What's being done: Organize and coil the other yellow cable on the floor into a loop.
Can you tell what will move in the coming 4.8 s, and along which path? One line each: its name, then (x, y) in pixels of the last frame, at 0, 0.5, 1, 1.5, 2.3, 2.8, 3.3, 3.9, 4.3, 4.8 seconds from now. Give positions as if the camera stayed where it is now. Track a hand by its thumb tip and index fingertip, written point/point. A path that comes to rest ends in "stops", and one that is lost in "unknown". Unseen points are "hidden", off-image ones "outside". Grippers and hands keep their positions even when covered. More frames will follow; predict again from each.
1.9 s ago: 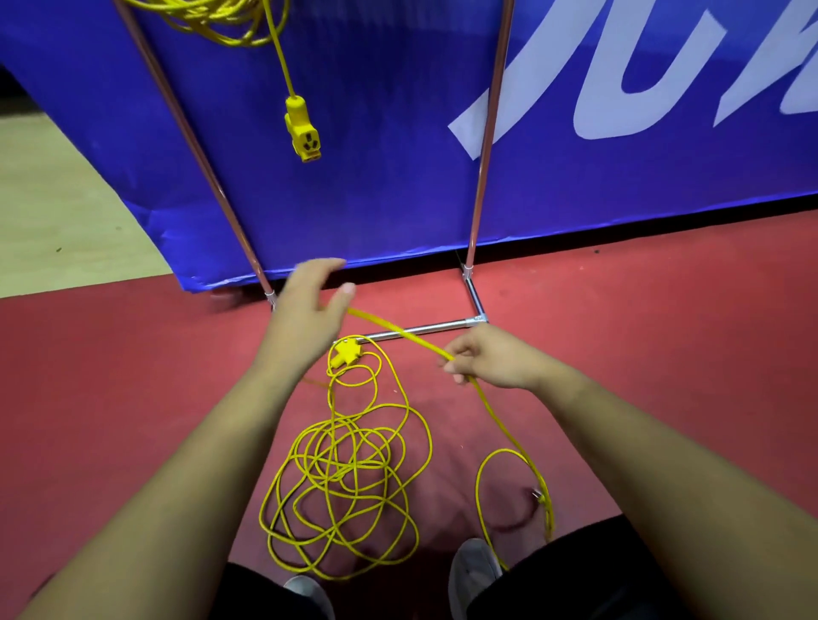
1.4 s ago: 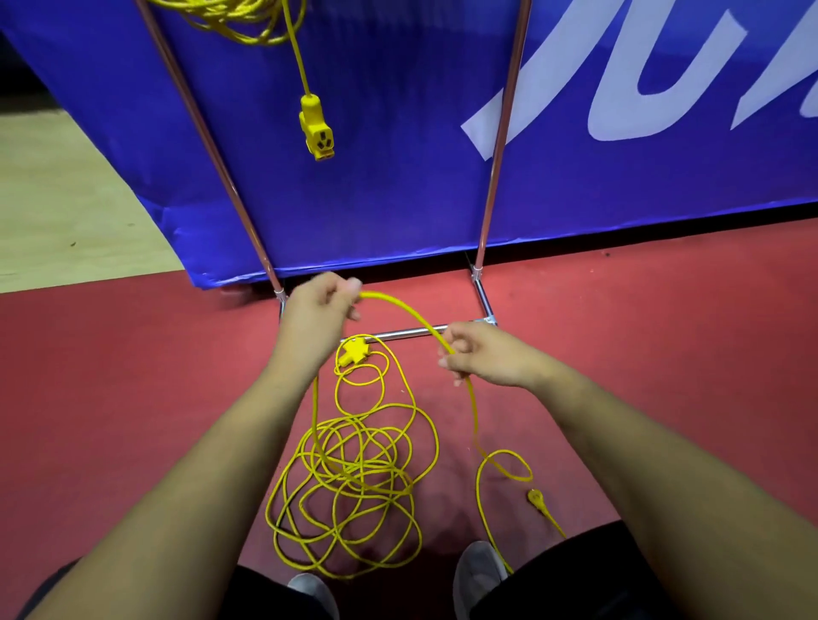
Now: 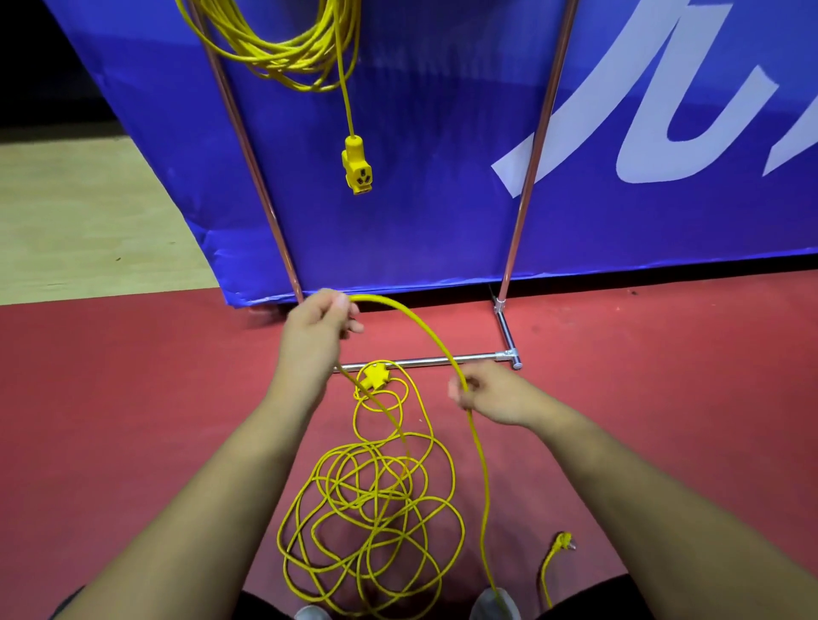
yellow extension cable: (378, 467) (369, 485) (376, 477) (375, 471) (374, 471) (367, 480) (358, 478) (354, 471) (350, 471) (349, 481)
left hand: (344, 298)/(358, 313) (406, 348)/(401, 365) (383, 337)/(367, 296) (361, 307)/(365, 331) (367, 356)/(361, 350) (362, 344)/(369, 357) (359, 344)/(375, 365) (293, 285)/(320, 310) (230, 266)/(260, 282) (360, 345)/(364, 376)
right hand: (459, 395)/(456, 401) (417, 368)/(403, 357) (439, 366)/(449, 378) (462, 397)/(471, 402) (460, 317)/(447, 294) (402, 362)/(398, 355) (408, 328)/(410, 331) (451, 339)/(446, 354) (462, 378)/(464, 384) (383, 396)/(386, 401)

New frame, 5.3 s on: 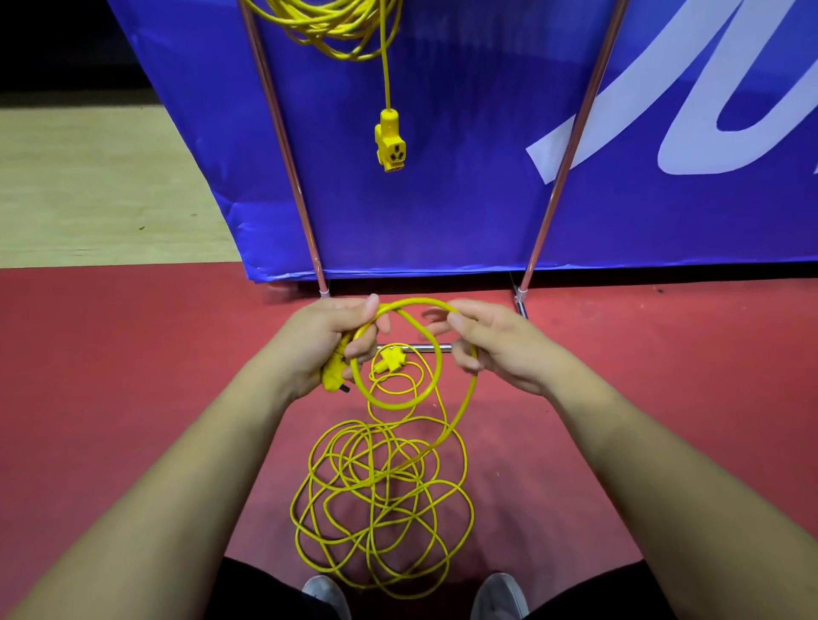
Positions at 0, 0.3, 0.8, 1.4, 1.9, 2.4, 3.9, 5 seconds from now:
left hand: (381, 298)/(391, 330) (397, 334)/(406, 365) (366, 327)/(377, 356) (390, 339)/(395, 367) (357, 334)/(371, 361) (392, 337)/(398, 363) (387, 347)/(382, 371) (391, 326)/(395, 357)
right hand: (446, 316)/(427, 321) (423, 336)/(425, 340) (466, 340)/(464, 340) (394, 351)/(398, 353) (461, 332)/(465, 331) (401, 344)/(415, 347) (456, 320)/(460, 322) (402, 359)/(403, 366)

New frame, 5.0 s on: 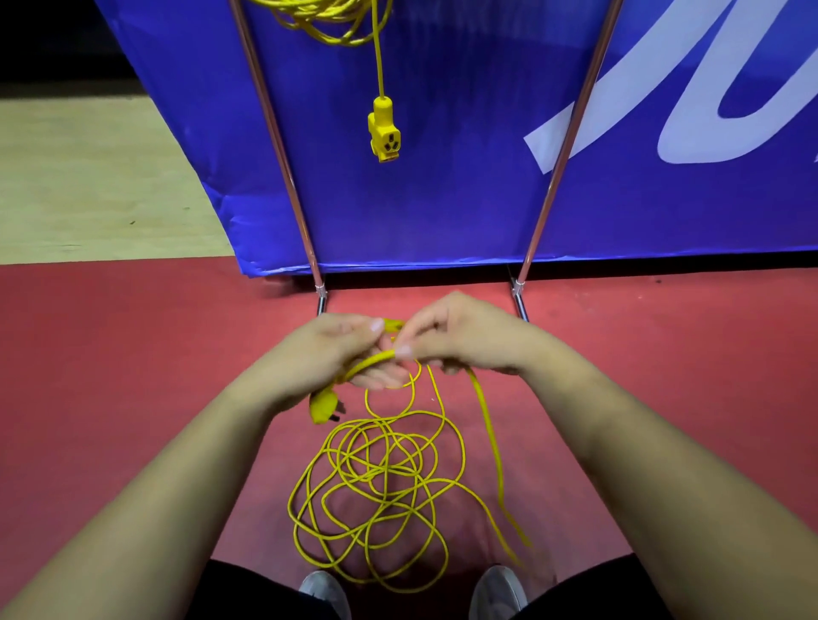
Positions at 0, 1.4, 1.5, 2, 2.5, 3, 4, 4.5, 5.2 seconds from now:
yellow extension cable: (381, 454) (380, 443) (380, 443) (381, 442) (381, 445) (374, 420) (364, 428) (353, 435) (352, 432)
left hand: (386, 323)/(391, 355) (339, 324)/(357, 347) (348, 325)/(366, 350) (351, 317)/(358, 339) (378, 333)/(369, 355) (316, 258)/(330, 278) (345, 299)/(345, 308) (361, 336)/(372, 347) (337, 328)/(358, 348)
right hand: (397, 356)/(399, 363) (443, 334)/(436, 329) (427, 338)/(422, 332) (444, 353)/(453, 359) (413, 330)/(416, 335) (467, 357)/(474, 359) (426, 332)/(425, 332) (369, 348)/(372, 346) (412, 322)/(397, 311)

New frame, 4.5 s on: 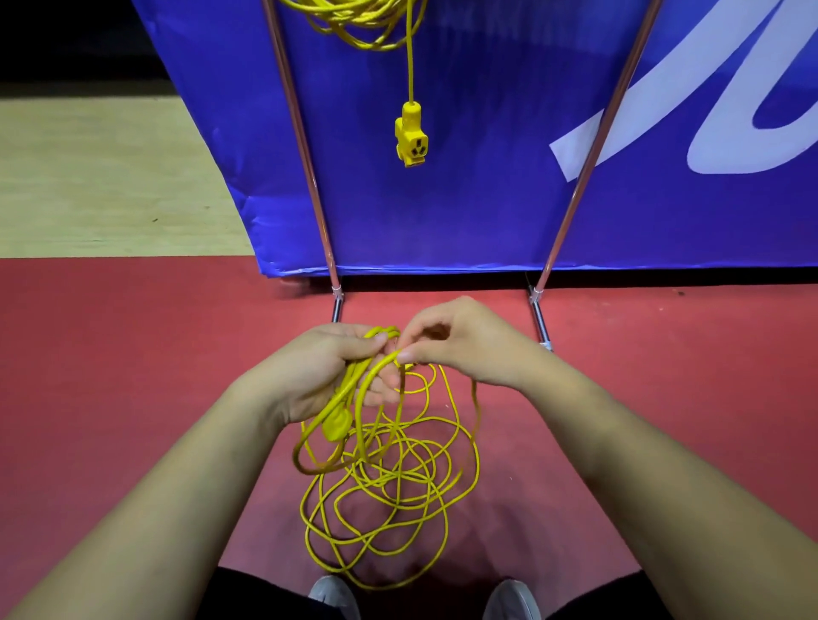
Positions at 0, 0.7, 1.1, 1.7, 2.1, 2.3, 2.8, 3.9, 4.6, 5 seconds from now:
left hand: (390, 344)/(401, 355) (366, 335)/(386, 356) (385, 340)/(368, 347) (365, 316)/(354, 333) (356, 301)/(382, 326) (326, 284)/(336, 303) (393, 337)/(405, 348) (377, 327)/(374, 339) (356, 325)/(359, 340) (377, 347)/(391, 358)
right hand: (399, 356)/(401, 354) (439, 330)/(424, 318) (418, 342)/(422, 337) (431, 367)/(447, 371) (479, 367)/(493, 374) (469, 370)/(477, 371) (406, 365)/(409, 370) (407, 333)/(424, 349) (431, 365)/(440, 370) (425, 346)/(421, 339)

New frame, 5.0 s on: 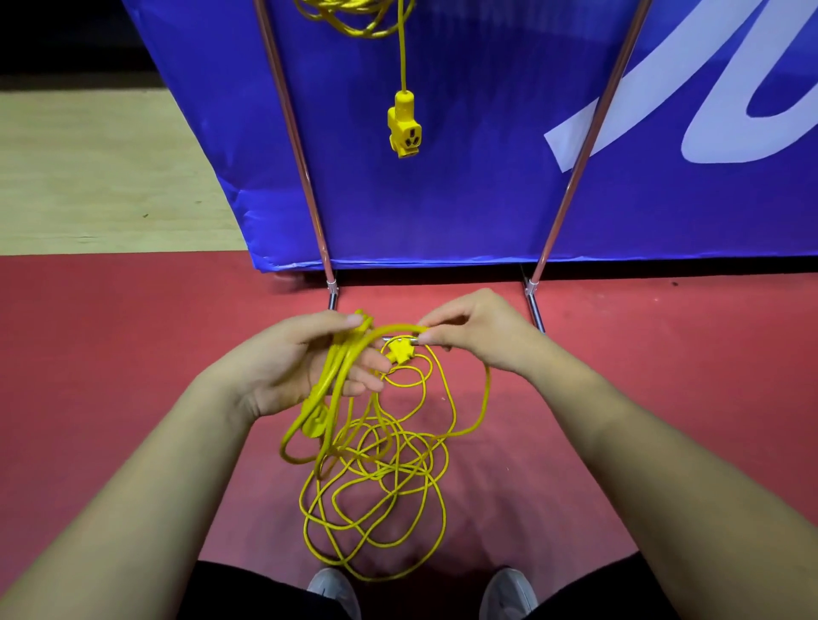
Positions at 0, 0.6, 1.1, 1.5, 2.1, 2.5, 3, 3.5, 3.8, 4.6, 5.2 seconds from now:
yellow extension cable: (368, 435) (371, 429) (360, 431) (365, 418) (354, 440) (363, 434) (366, 430) (359, 438) (364, 431) stops
left hand: (371, 338)/(386, 349) (349, 332)/(349, 338) (361, 336)/(371, 350) (330, 283)/(339, 299) (364, 333)/(369, 339) (354, 330)/(359, 333) (342, 319)/(324, 319) (355, 333)/(367, 360) (342, 330)/(345, 328) (362, 338)/(354, 344) (342, 308)/(343, 322)
right hand: (420, 338)/(416, 331) (455, 364)/(472, 366) (428, 320)/(418, 320) (456, 364)/(467, 369) (391, 384)/(390, 391) (445, 338)/(444, 340) (419, 362)/(430, 367) (410, 343)/(412, 341) (419, 357)/(422, 360) (443, 358)/(455, 359) (434, 344)/(443, 350)

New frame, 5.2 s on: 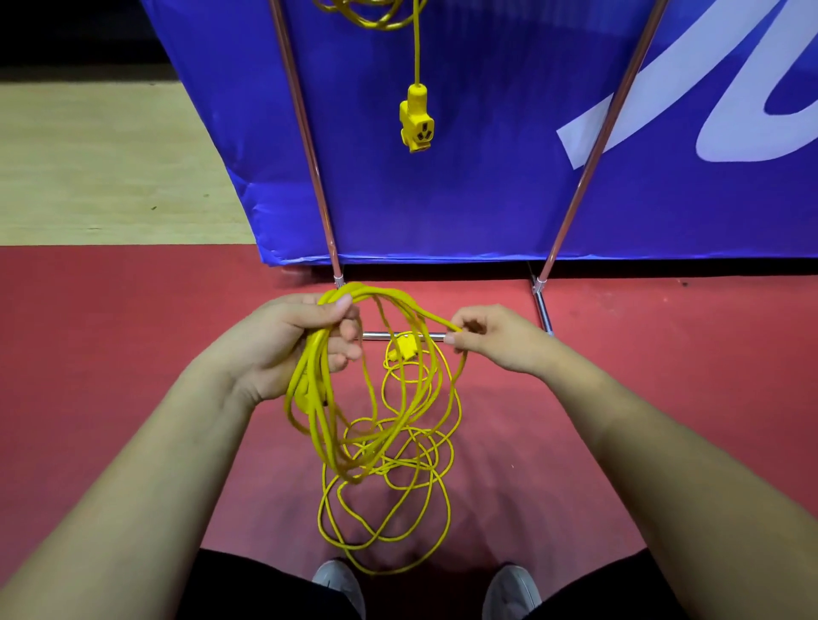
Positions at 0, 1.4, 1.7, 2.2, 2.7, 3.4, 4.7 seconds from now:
yellow extension cable: (373, 426) (372, 418) (371, 424) (366, 416) (372, 424) (381, 423) (342, 396)
left hand: (356, 301)/(356, 315) (367, 322)/(371, 328) (378, 342)/(394, 348) (354, 324)/(361, 325) (370, 317)/(347, 327) (374, 325)/(351, 330) (320, 265)/(342, 274)
right hand: (445, 340)/(453, 345) (470, 324)/(467, 320) (425, 339)/(418, 339) (461, 319)/(456, 325) (412, 351)/(430, 357) (425, 362)/(444, 361) (456, 330)/(464, 334)

